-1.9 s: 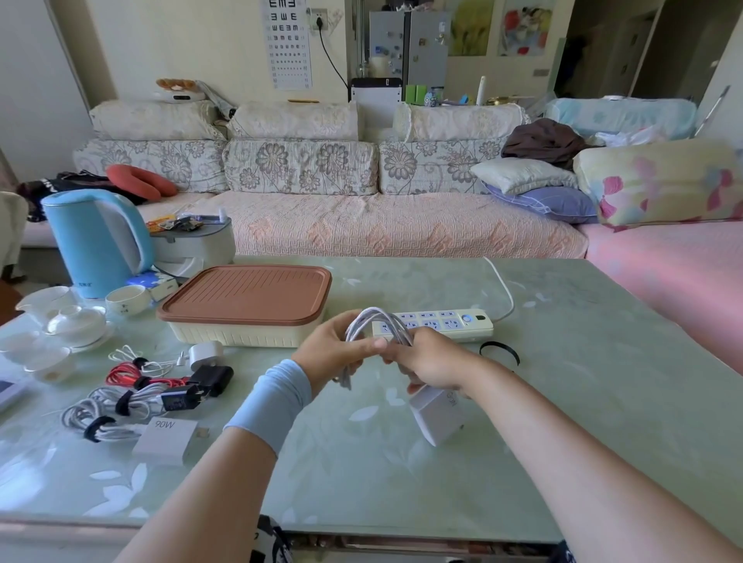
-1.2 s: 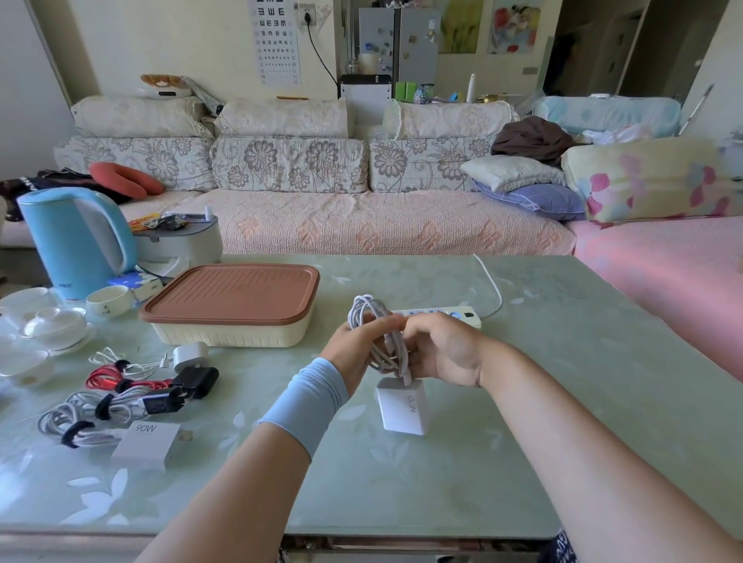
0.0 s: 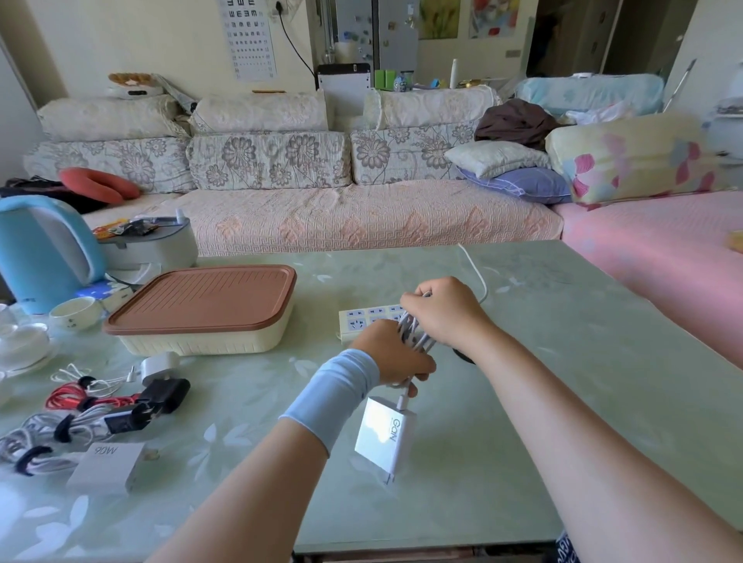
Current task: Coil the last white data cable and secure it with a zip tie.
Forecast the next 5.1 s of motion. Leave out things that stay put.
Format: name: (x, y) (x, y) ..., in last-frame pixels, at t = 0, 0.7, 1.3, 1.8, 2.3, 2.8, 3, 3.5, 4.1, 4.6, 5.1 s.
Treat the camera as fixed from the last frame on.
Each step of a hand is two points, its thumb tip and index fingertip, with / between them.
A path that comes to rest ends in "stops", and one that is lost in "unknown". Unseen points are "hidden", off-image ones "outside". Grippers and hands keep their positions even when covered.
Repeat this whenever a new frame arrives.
white 120W charger with white cable: (397, 400) (395, 401) (365, 385) (348, 364) (348, 362) (360, 371) (359, 372) (353, 359) (375, 362) (368, 363) (344, 383)
black cable tie strap: (462, 355) (439, 345) (426, 339) (374, 344) (391, 308) (337, 317) (343, 317) (349, 325) (373, 338) (366, 339) (359, 337)
left hand: (427, 367)/(420, 364) (434, 361)/(420, 363) (384, 332)/(386, 347) (355, 311)/(364, 314) (363, 313)/(373, 318) (377, 327)/(368, 331) (382, 335)/(377, 336) (335, 288)/(366, 334) (382, 296)/(392, 329) (360, 290)/(364, 329) (349, 284)/(356, 330)
right hand: (410, 299)/(425, 314) (392, 306)/(406, 325) (444, 345)/(436, 351) (387, 362)/(380, 349) (397, 300)/(399, 319) (348, 313)/(357, 321) (355, 311)/(368, 321) (381, 336)/(388, 349) (399, 324)/(375, 315) (379, 309)/(372, 300) (370, 316)/(356, 318)

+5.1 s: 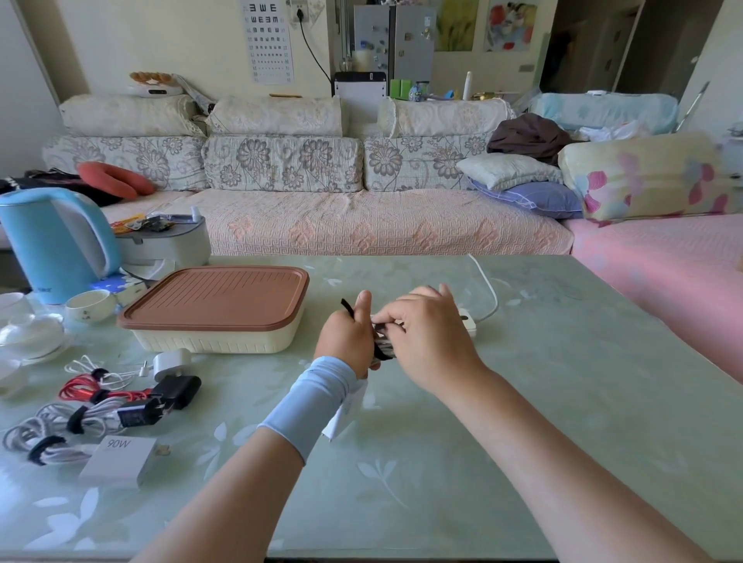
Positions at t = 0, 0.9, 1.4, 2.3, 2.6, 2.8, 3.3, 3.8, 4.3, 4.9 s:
black cable tie strap: (380, 344) (375, 349) (386, 343) (365, 338) (375, 338) (372, 342) (378, 346) (381, 350) (376, 351) (386, 351)
left hand: (366, 290)/(371, 336) (378, 311)/(385, 351) (376, 323)/(359, 349) (359, 318)/(358, 341) (367, 320)/(360, 347) (367, 325)/(365, 346) (378, 331)/(369, 330) (369, 348)/(376, 346) (371, 346)/(377, 355) (387, 353)/(388, 352)
right hand: (387, 323)/(373, 324) (378, 347)/(376, 354) (385, 335)/(381, 330) (372, 355)/(370, 346) (378, 363)/(385, 348) (376, 359)/(384, 341) (381, 361)/(386, 343) (378, 342)/(375, 333) (388, 355)/(380, 352) (386, 363)/(399, 333)

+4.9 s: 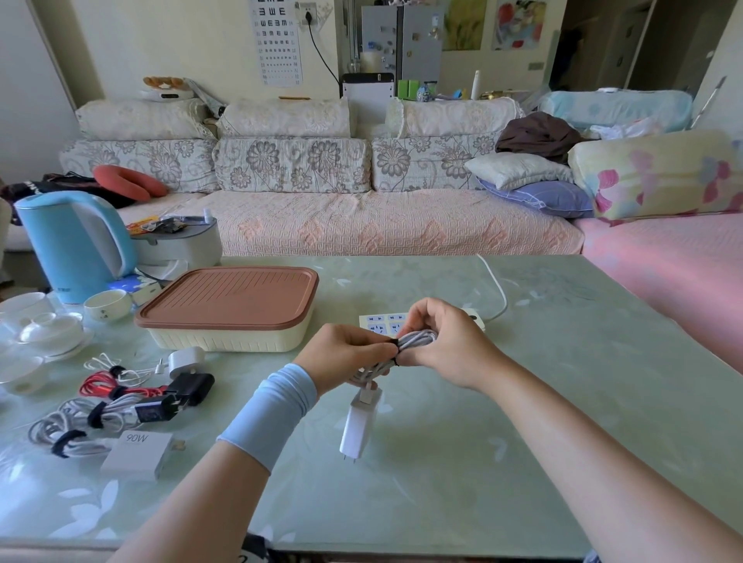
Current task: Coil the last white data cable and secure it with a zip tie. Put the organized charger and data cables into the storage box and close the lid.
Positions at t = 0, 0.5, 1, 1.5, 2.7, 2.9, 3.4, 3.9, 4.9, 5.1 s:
white 120W charger with white cable: (369, 387) (347, 384) (284, 391) (273, 411) (288, 413) stops
black cable tie strap: (395, 349) (359, 340) (269, 362) (226, 402) (230, 401) stops
brown storage box lid: (230, 297) (230, 297) (230, 297) (230, 297) (227, 296) (228, 296) (236, 290) (238, 280) (430, 320) (420, 320)
left hand: (396, 351)/(397, 351) (360, 349)/(361, 341) (265, 361)/(243, 343) (199, 398)/(221, 392) (241, 314)/(244, 311) (241, 320)/(243, 316) (250, 328)/(219, 279) (265, 330)/(265, 329) (324, 346)/(319, 312) (322, 342)/(324, 310)
right hand: (395, 362)/(408, 332) (360, 356)/(362, 320) (277, 432)/(282, 391) (276, 426)/(261, 386) (260, 316)/(281, 311) (263, 325)/(276, 314) (300, 312)/(283, 306) (296, 300)/(285, 298) (376, 338)/(367, 326) (357, 349)/(360, 333)

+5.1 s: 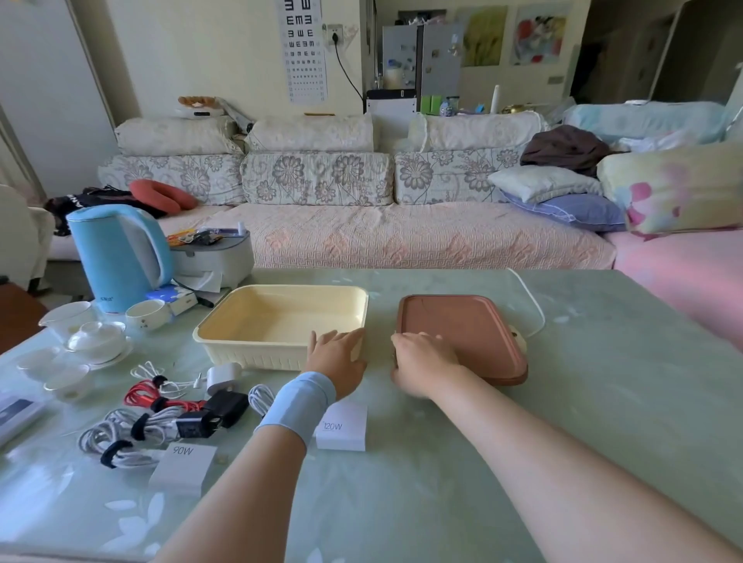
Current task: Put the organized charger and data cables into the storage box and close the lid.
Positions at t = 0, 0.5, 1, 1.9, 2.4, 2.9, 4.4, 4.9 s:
white 120W charger with white cable: (325, 425) (325, 425) (311, 385) (304, 333) (297, 334) stops
black cable tie strap: (270, 409) (267, 397) (264, 385) hidden hidden hidden hidden hidden
white 90W charger with white cable: (153, 462) (153, 462) (153, 462) (153, 462) (153, 462) (154, 463) (304, 314) (299, 319)
left hand: (361, 356)/(361, 324) (290, 371)/(326, 347) (275, 403)/(284, 378) (270, 326)/(271, 344) (202, 369)/(230, 349) (141, 477)/(166, 446) (281, 314)/(298, 306) (274, 321)/(276, 306)
right hand: (397, 365)/(399, 348) (331, 407)/(331, 389) (324, 402)/(321, 359) (309, 333)/(308, 330) (254, 349)/(250, 339) (181, 489)/(211, 443) (328, 319)/(320, 300) (318, 316)/(302, 312)

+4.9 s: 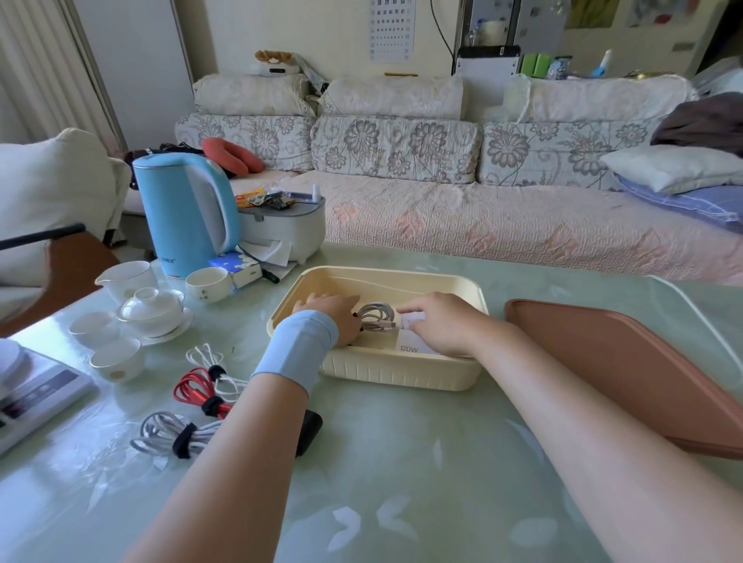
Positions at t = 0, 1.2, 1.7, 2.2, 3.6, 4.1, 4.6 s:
white 90W charger with white cable: (389, 317) (373, 332) hidden hidden hidden hidden hidden
black charger with grey-white cable: hidden (246, 428) (360, 310) (387, 326) (378, 328) stops
black charger with red cable: (254, 435) (254, 435) (254, 435) (254, 435) (319, 359) (389, 287) (384, 304)
left hand: (354, 314)/(356, 294) (265, 427)/(262, 410) (323, 316)/(326, 291) (363, 321)/(355, 289) (296, 354)/(296, 353) (335, 290)/(356, 279) (352, 299)/(351, 319)
right hand: (412, 316)/(390, 306) (267, 429)/(269, 418) (401, 303)/(392, 293) (412, 328)/(409, 318) (366, 365)/(356, 339) (418, 285)/(412, 277) (413, 303)/(403, 295)

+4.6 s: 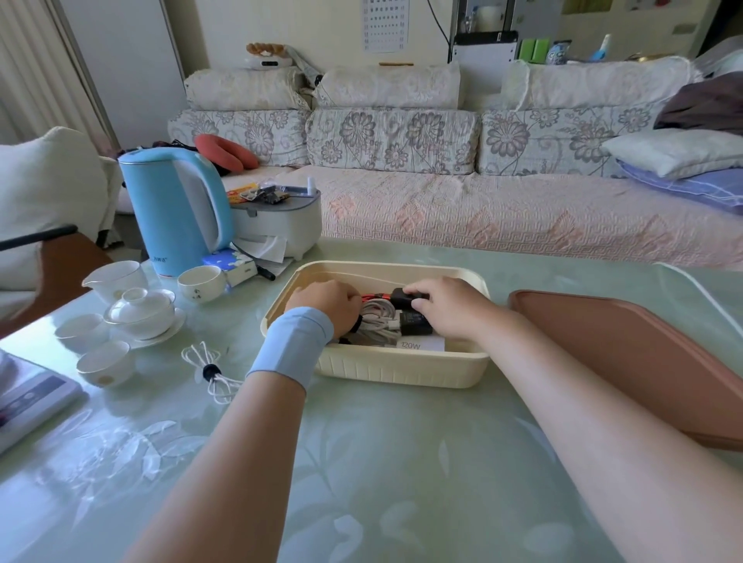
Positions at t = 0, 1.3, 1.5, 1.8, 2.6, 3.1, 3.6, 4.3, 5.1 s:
brown storage box lid: (639, 360) (639, 360) (639, 360) (639, 360) (639, 360) (645, 329) (492, 258) (373, 300) (377, 303)
black charger with red cable: (383, 300) (386, 320) (386, 320) (386, 320) (386, 320) (386, 320) (386, 320) hidden hidden
small white charger with thin cable: (218, 377) (288, 347) (360, 296) (392, 321) (395, 333) (397, 341) hidden hidden hidden
left hand: (350, 295)/(349, 316) (292, 359)/(284, 333) (325, 299)/(342, 271) (342, 313)/(374, 313) (455, 316)/(464, 295) (543, 350)/(573, 302) (471, 299)/(501, 286) (429, 358)/(444, 335) (397, 322)/(388, 305)
right hand: (414, 297)/(403, 289) (301, 383)/(310, 323) (383, 315)/(382, 290) (426, 331)/(399, 311) (527, 369)/(501, 317) (637, 359)/(572, 321) (595, 302)/(548, 282) (465, 360)/(459, 307) (459, 340)/(457, 313)

